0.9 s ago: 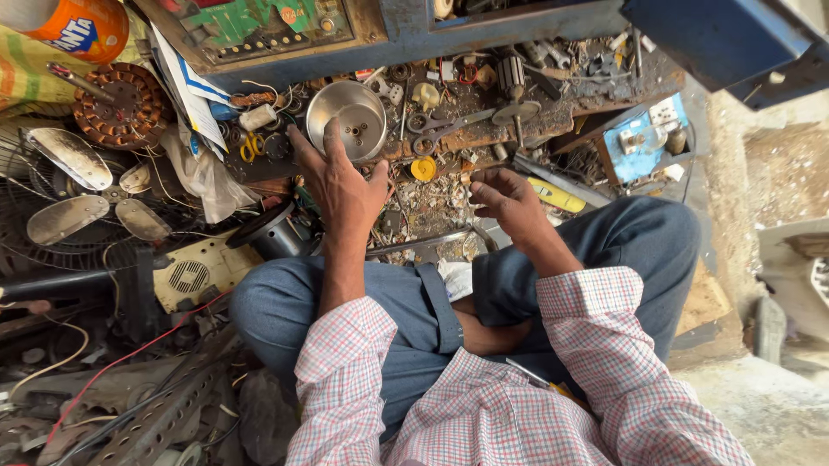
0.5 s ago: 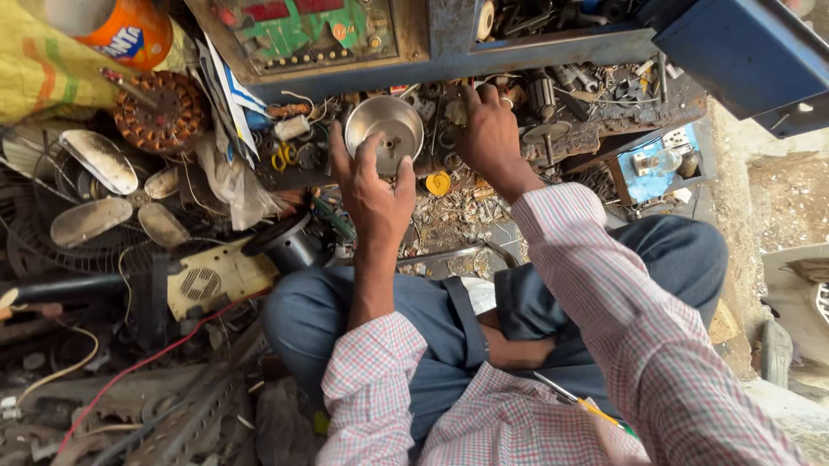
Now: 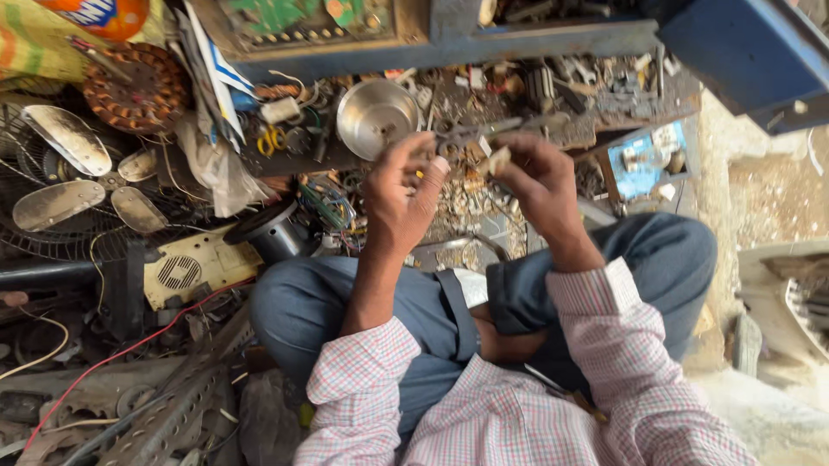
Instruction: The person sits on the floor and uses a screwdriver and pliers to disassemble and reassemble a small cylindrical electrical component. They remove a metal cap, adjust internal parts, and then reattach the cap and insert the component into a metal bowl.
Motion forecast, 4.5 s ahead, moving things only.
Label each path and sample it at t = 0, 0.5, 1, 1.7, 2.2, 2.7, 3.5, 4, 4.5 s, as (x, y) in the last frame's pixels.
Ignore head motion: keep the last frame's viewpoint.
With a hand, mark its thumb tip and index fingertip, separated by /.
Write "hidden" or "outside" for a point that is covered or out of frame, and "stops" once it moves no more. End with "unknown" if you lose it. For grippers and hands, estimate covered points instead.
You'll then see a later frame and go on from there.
steel mixer jar with black base: (378, 118) (378, 118) (378, 118) (378, 118) (412, 136) (448, 150) (450, 152) (451, 152) (459, 160)
cream plastic coupler with metal shaft: (497, 160) (494, 198) (503, 191) (513, 178) (514, 174) (516, 183) (510, 179) (508, 177) (504, 186)
left hand: (437, 164)/(426, 139) (482, 196)/(483, 180) (487, 197)/(488, 184) (414, 170)/(383, 132) (369, 151)/(402, 146) (401, 149)/(438, 156) (406, 152)/(435, 158) (406, 155)/(434, 153) (426, 168)/(444, 158)
right hand: (495, 168)/(495, 143) (498, 200)/(495, 176) (498, 205)/(495, 167) (515, 186)/(511, 158) (510, 191)/(516, 152) (495, 200)/(527, 160) (490, 201)/(525, 161) (504, 189)/(517, 171) (501, 195)/(509, 187)

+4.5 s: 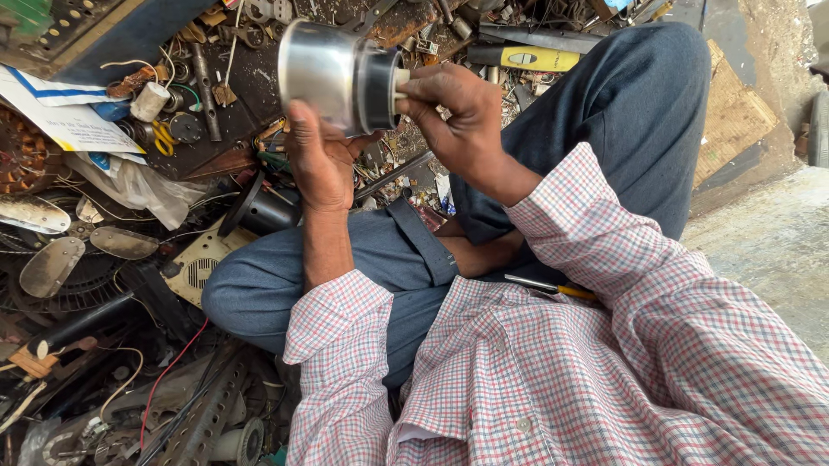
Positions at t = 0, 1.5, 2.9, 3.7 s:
steel mixer jar with black base: (337, 82) (378, 90) (352, 98) (319, 89)
left hand: (294, 111)/(331, 81) (417, 156)/(370, 127) (347, 167)/(339, 150) (272, 118)/(306, 126)
right hand: (401, 103)/(407, 89) (433, 72)/(411, 74) (433, 103)/(410, 117) (378, 132)/(384, 79)

